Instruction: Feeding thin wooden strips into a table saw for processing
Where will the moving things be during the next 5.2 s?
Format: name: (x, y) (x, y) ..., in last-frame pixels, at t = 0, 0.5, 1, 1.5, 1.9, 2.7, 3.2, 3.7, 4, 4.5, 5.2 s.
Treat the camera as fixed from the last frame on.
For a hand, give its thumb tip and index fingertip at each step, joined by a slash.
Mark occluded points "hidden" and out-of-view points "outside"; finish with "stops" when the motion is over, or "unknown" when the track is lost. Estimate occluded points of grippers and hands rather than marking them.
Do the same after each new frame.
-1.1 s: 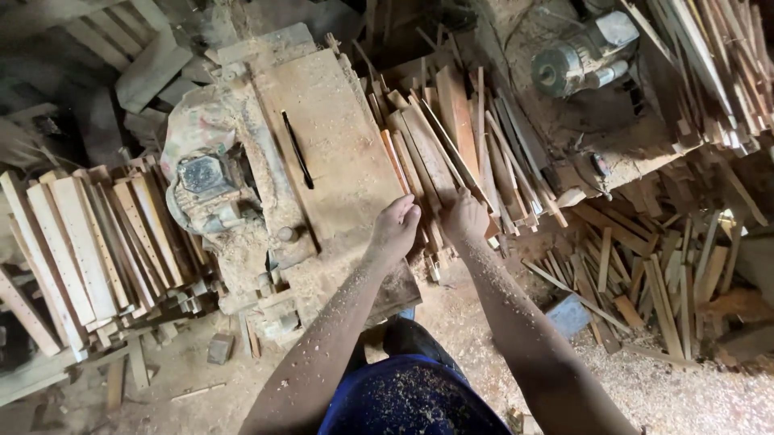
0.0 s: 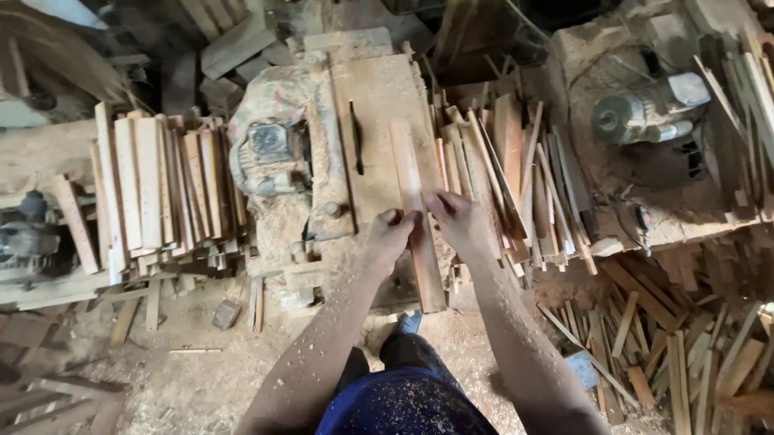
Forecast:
pale reddish wooden strip: (415, 211) (378, 256) (378, 241) (372, 229) (369, 218) (364, 191) (356, 169) (360, 218) (366, 272) (373, 232) (368, 242)
left hand: (416, 214)/(411, 221) (383, 267)/(373, 267) (383, 277)/(365, 266) (402, 297)/(367, 260) (390, 314)/(372, 264) (367, 272)/(364, 232) (357, 239)/(357, 211) (385, 282)/(372, 261) (370, 318)/(369, 333) (380, 296)/(375, 284) (404, 351)/(367, 284)
right hand: (426, 199)/(427, 204) (376, 227)/(380, 220) (378, 203)/(381, 199) (376, 196)/(377, 192) (369, 189)/(372, 184) (377, 215)/(380, 211) (365, 192)/(366, 188) (378, 244)/(383, 243) (383, 276)/(373, 258) (373, 211)/(378, 227) (369, 218)/(372, 212)

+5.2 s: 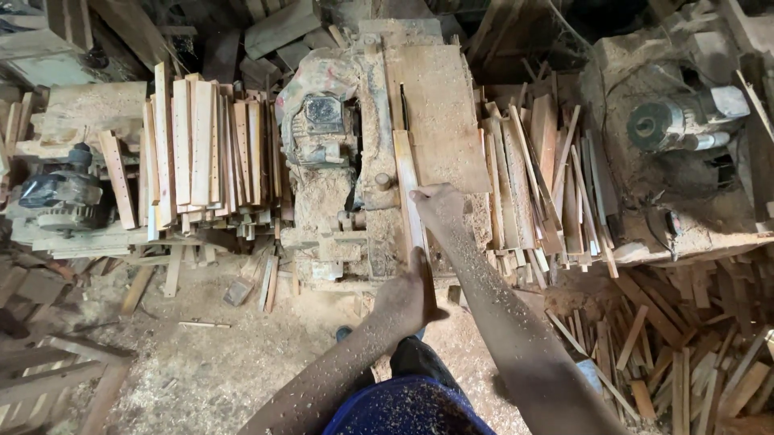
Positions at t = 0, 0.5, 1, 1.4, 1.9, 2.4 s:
pale reddish wooden strip: (412, 215) (408, 191) (404, 159) (402, 140) (415, 230) (548, 172)
left hand: (449, 317)/(416, 251) (414, 279)/(406, 228) (412, 240)/(403, 191) (414, 183)/(397, 182) (429, 295)/(429, 282) (520, 235)/(529, 226)
right hand: (410, 196)/(412, 191) (406, 174)/(409, 173) (408, 194)/(411, 191) (406, 169)/(407, 168) (424, 266)/(424, 264) (565, 192)/(573, 202)

